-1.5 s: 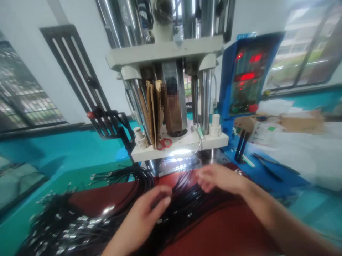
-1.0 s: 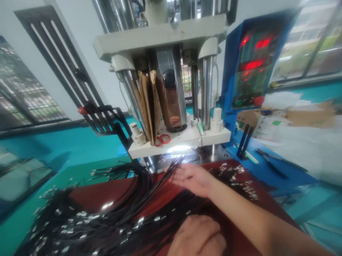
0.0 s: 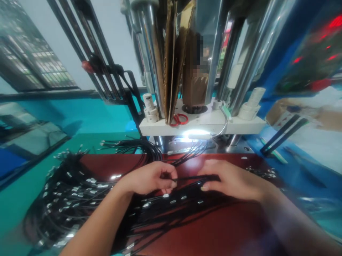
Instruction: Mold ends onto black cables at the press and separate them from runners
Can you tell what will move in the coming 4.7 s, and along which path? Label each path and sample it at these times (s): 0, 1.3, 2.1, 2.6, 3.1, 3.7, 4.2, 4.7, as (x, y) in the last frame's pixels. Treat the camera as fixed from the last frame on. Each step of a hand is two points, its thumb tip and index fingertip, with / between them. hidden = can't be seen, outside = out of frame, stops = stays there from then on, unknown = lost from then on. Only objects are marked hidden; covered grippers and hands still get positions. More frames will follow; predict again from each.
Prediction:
bunch of black cables with metal plugs: (188, 182) (188, 181) (189, 184) (190, 184) (190, 174) (224, 182) (236, 202) (238, 195)
left hand: (178, 188)/(175, 189) (177, 213)/(178, 191) (183, 200)/(182, 190) (182, 192)/(178, 194) (180, 187)/(174, 185) (245, 211)/(243, 198) (243, 200)/(243, 200) (246, 197)/(240, 192)
right hand: (204, 188)/(200, 184) (203, 180)/(202, 182) (203, 184)/(203, 186) (203, 185)/(205, 187) (226, 167)/(224, 168) (270, 160)/(263, 159) (274, 191)/(264, 186) (252, 170)/(241, 173)

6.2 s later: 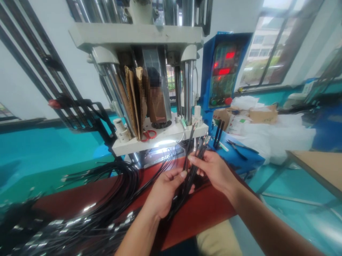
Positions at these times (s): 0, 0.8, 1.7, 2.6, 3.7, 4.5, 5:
bunch of black cables with metal plugs: (188, 179) (189, 176) (191, 191) (201, 214) (200, 209) (205, 211) (200, 210)
left hand: (188, 172)/(193, 172) (186, 171)/(187, 164) (191, 184)/(192, 184) (202, 208)/(207, 222) (210, 206)/(207, 201) (220, 224)/(211, 211) (208, 206)/(203, 208)
right hand: (190, 158)/(189, 159) (191, 157)/(192, 157) (189, 165)/(190, 170) (199, 168)/(196, 172) (203, 178)/(207, 184) (200, 175)/(206, 185) (198, 194)/(197, 185)

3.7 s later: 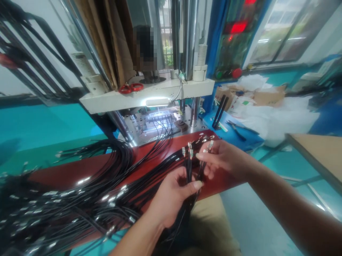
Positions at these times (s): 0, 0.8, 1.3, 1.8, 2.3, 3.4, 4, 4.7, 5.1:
bunch of black cables with metal plugs: (191, 186) (196, 188) (191, 186) (193, 188) (184, 192) (183, 181) stops
long metal fixture bar: hidden hidden hidden hidden hidden (201, 151) (191, 152) stops
left hand: (203, 183)/(200, 179) (211, 200)/(202, 188) (200, 183)/(194, 185) (202, 189)/(197, 186) (191, 182)/(188, 179) (196, 175)/(192, 174) (195, 175)/(193, 176) (196, 175)/(196, 178) (197, 173)/(196, 178)
right hand: (197, 156)/(201, 162) (194, 154)/(199, 163) (191, 172)/(190, 163) (188, 155)/(186, 150) (178, 134)/(176, 136) (213, 169)/(206, 159) (202, 156)/(194, 151) (201, 157)/(192, 153) (201, 158)/(192, 154)

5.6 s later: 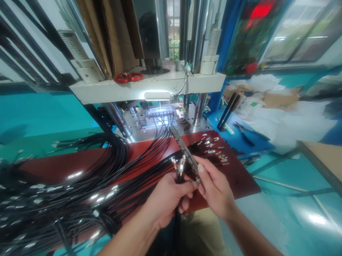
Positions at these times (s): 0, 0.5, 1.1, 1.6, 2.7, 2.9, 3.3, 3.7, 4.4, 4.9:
long metal fixture bar: (186, 155) (196, 159) (194, 158) (194, 159) (190, 162) (189, 162) (192, 159) (193, 159) (192, 160) (192, 162)
left hand: (198, 183)/(193, 188) (192, 178)/(187, 178) (192, 180)/(185, 178) (193, 188)/(184, 183) (196, 179)/(192, 184) (196, 180)/(192, 184) (192, 172)/(188, 177) (177, 166)/(182, 165) (185, 170)/(181, 172) (189, 169)/(185, 175)

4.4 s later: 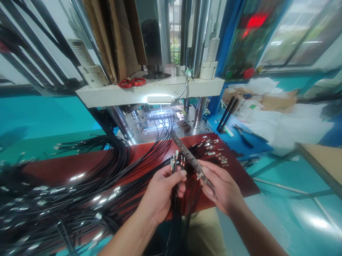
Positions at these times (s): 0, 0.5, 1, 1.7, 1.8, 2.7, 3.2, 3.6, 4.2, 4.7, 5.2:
long metal fixture bar: (193, 162) (193, 164) (191, 163) (188, 163) (188, 163) (190, 164) (187, 164) (186, 164) (190, 165) (188, 164) (186, 165)
left hand: (186, 171)/(183, 173) (191, 171)/(187, 176) (193, 177)/(189, 182) (195, 172)/(190, 180) (195, 172)/(189, 180) (186, 170)/(183, 176) (188, 174)/(185, 180) (188, 170)/(183, 179) (176, 164)/(178, 170) (182, 166)/(179, 172) (182, 166)/(180, 173)
right hand: (203, 167)/(195, 160) (202, 167)/(194, 161) (200, 167)/(194, 161) (197, 170)/(191, 162) (197, 170)/(190, 162) (200, 169)/(193, 162) (198, 170)/(191, 165) (198, 171)/(190, 164) (200, 169)/(192, 163) (199, 170)/(191, 164) (198, 172)/(189, 165)

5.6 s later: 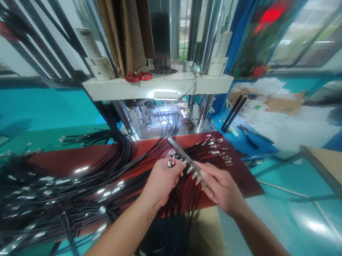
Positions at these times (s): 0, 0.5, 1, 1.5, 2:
left hand: (188, 162)/(184, 171) (171, 167)/(171, 167) (176, 166)/(175, 163) (175, 163)/(173, 164) (184, 160)/(180, 168)

